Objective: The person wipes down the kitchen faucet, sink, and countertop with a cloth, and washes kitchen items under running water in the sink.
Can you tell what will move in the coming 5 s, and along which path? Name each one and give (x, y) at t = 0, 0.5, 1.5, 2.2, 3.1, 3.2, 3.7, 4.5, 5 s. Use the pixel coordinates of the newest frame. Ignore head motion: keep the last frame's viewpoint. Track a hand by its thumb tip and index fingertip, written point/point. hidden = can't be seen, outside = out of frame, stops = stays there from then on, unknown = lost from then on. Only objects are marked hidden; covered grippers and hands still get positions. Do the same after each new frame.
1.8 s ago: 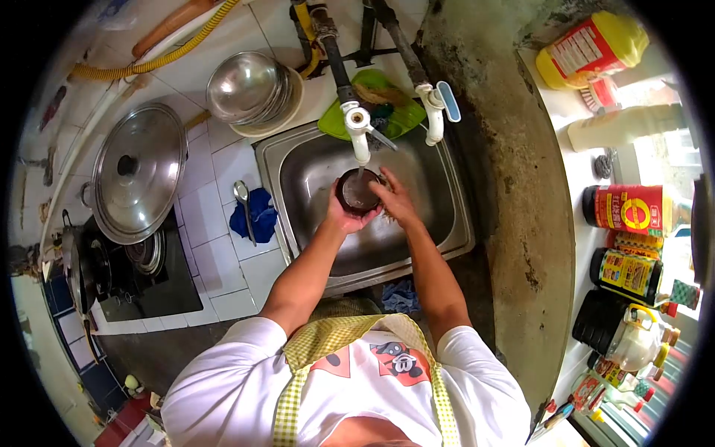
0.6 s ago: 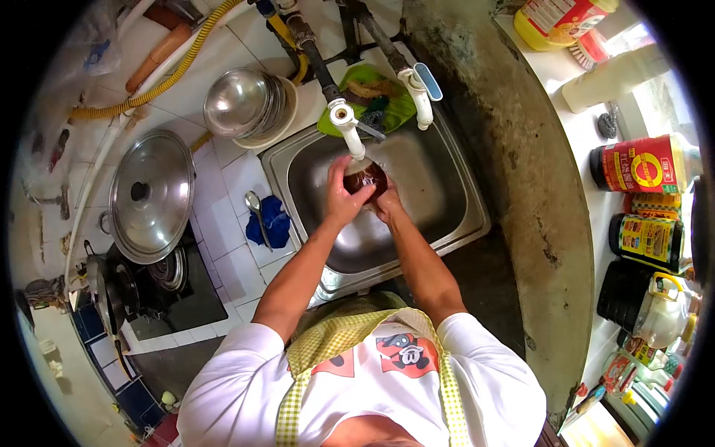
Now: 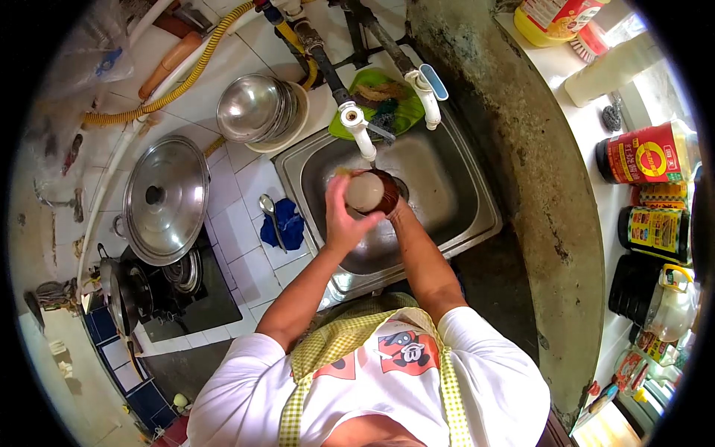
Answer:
small brown ceramic jar: (371, 193) (350, 189) (349, 191) (355, 188) (367, 183) (366, 179) (377, 184) (384, 183) (369, 178)
tan loofah scrubber: (376, 196) (365, 185) hidden (360, 164) hidden hidden hidden (408, 210) (387, 207)
left hand: (377, 212)/(351, 179) (332, 174)/(359, 173) (344, 169)/(354, 174) (346, 166)/(358, 167) (351, 180)/(354, 181) (375, 197)/(364, 181) (392, 203)/(395, 191) (387, 168)/(393, 171) (371, 190)/(361, 170)
right hand: (365, 182)/(356, 175) (374, 177)/(366, 179) (348, 209)/(348, 199) (367, 171)/(366, 164) (388, 177)/(393, 175) (386, 176)/(392, 172) (393, 165)/(387, 165) (409, 181)/(411, 184) (382, 175)/(374, 182)

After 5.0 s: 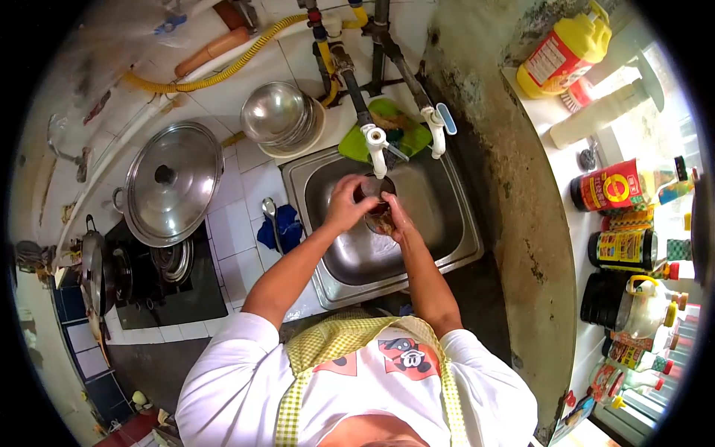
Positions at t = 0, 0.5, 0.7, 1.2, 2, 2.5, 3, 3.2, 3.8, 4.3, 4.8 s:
small brown ceramic jar: (377, 193) (384, 197) (379, 200) (355, 204) (284, 210) (278, 209) (237, 142) stops
metal spoon: (273, 220) (273, 220) (273, 220) (273, 220) (273, 220) (273, 220) (273, 220) (273, 220) (273, 199) (374, 224) (377, 196)
tan loofah scrubber: (384, 223) (401, 227) (407, 229) (421, 232) (405, 235) (399, 233) (402, 245) (400, 251) (384, 237) (379, 235) hidden
left hand: (374, 205)/(367, 187) (383, 199)/(371, 185) (369, 217)/(373, 183) (342, 220)/(362, 220) (274, 212)/(294, 202) (268, 212)/(281, 204) (236, 144)/(241, 145) (236, 146)/(243, 153) (290, 206)/(287, 205) (382, 199)/(382, 200) (237, 145)/(245, 151)
right hand: (384, 194)/(375, 201) (402, 203)/(398, 206) (429, 207)/(425, 212) (426, 210)/(421, 218) (408, 215)/(403, 219) (406, 219)/(401, 222) (408, 229)/(401, 233) (408, 225)/(400, 231) (388, 219)/(383, 224) (383, 200)/(372, 210) (374, 211)/(382, 206)

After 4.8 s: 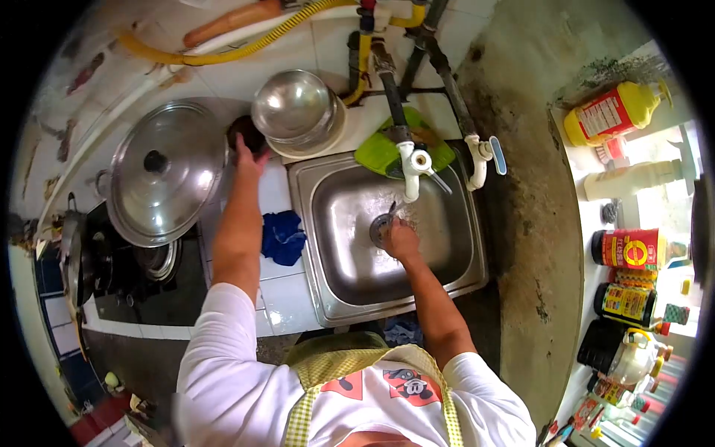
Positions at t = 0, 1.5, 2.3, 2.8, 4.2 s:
small brown ceramic jar: (246, 135) (397, 231) (394, 225) (389, 229) (244, 145)
metal spoon: (391, 213) hidden (404, 211) (405, 212) (228, 130)
tan loofah scrubber: hidden (413, 240) (432, 173) (430, 179) (410, 246)
left hand: (241, 134)/(249, 142) (390, 229)/(391, 224) (386, 225)/(388, 215) (383, 229)/(380, 216) (238, 145)/(249, 146)
right hand: (385, 229)/(394, 224) (430, 224)/(422, 230) (454, 180)/(461, 169) (452, 190)/(454, 176) (418, 234)/(415, 232)

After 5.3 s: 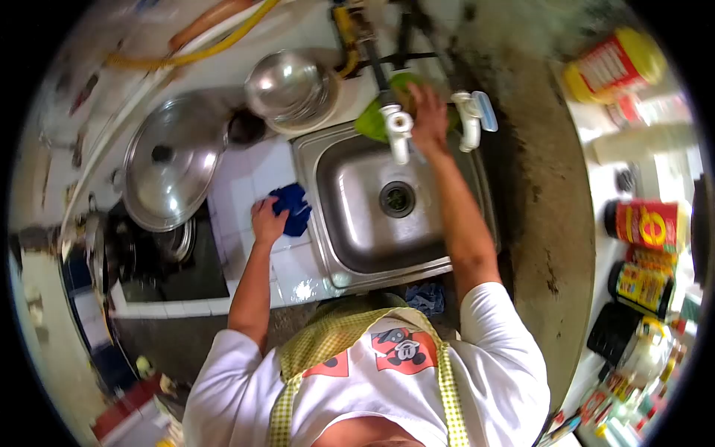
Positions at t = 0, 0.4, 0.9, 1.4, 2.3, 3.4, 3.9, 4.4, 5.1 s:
tan loofah scrubber: (411, 128) (406, 96) stops
dark blue cloth: (290, 209) (315, 217) (357, 214) (384, 216) (382, 190) (385, 193) (395, 198) (393, 174) (387, 194)
left hand: (284, 211)/(274, 198) (304, 214)/(296, 210) (345, 232)/(342, 210) (385, 202)/(391, 210) (387, 187)/(387, 182) (375, 169)/(371, 169) (382, 164)/(378, 157) (367, 162)/(361, 154) (379, 180)/(390, 182)
right hand: (402, 117)/(416, 92) (311, 232)/(314, 191) (361, 190)/(361, 198) (390, 212)/(391, 205) (406, 175)/(410, 148) (406, 183)/(417, 172) (417, 192)/(420, 180) (418, 168)/(422, 164) (391, 181)/(389, 177)

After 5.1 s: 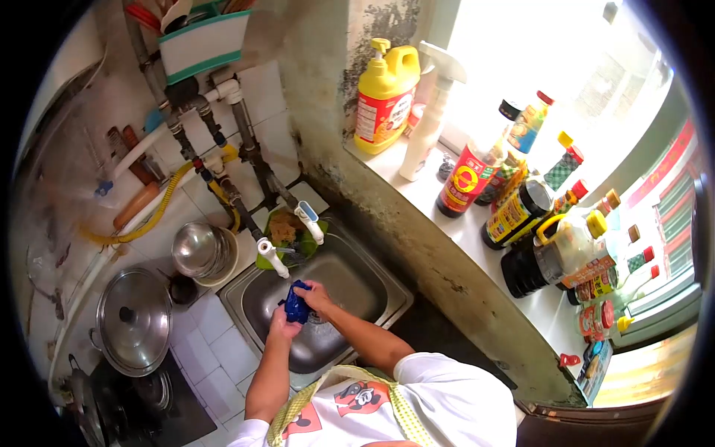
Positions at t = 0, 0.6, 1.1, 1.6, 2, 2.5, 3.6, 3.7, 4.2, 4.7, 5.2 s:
dark blue cloth: (297, 303) (300, 310) (285, 322) (281, 322) (258, 324) hidden (281, 350) (268, 369) (233, 358) (263, 402) (231, 425)
left hand: (287, 296)/(295, 293) (311, 317)/(309, 304) (297, 329)/(289, 331) (262, 316)/(282, 316) (243, 325)/(240, 304) (294, 314)/(281, 296) (258, 338)/(252, 313) (252, 347)/(239, 316) (231, 378)/(219, 374) (257, 427)/(256, 431) outside
right hand: (291, 291)/(290, 290) (281, 285)/(281, 289) (284, 270)/(280, 253) (279, 303)/(277, 295) (258, 283)/(250, 261) (257, 290)/(254, 294) (251, 332)/(244, 313) (248, 342)/(234, 322) (257, 325)/(251, 316) (261, 418)/(244, 413) (221, 442)/(205, 436)

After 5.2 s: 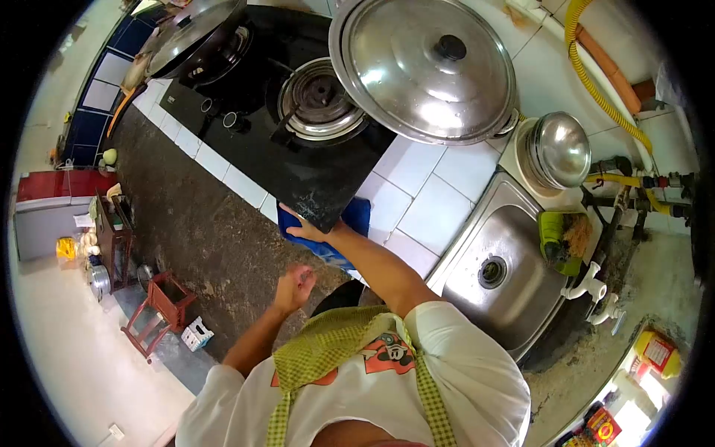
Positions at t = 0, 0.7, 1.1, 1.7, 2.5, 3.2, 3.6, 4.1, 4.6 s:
dark blue cloth: (330, 235) (469, 190) (463, 219) (451, 326) (544, 325) (577, 303) (603, 221) (586, 270) (553, 316)
left hand: (313, 278)/(309, 269) (316, 291)/(315, 289) (310, 288)/(309, 286) (347, 278)/(340, 278) (400, 302)/(393, 294) (429, 310)/(420, 303) (456, 301)/(459, 293) (548, 263)/(558, 258) (549, 278)/(567, 279)
right hand: (293, 229)/(287, 203) (463, 175)/(484, 158) (464, 212)/(494, 206) (446, 335)/(456, 335) (543, 333)/(552, 329) (599, 288)/(605, 290) (592, 231)/(597, 219) (584, 261)/(582, 262) (541, 328)/(545, 323)

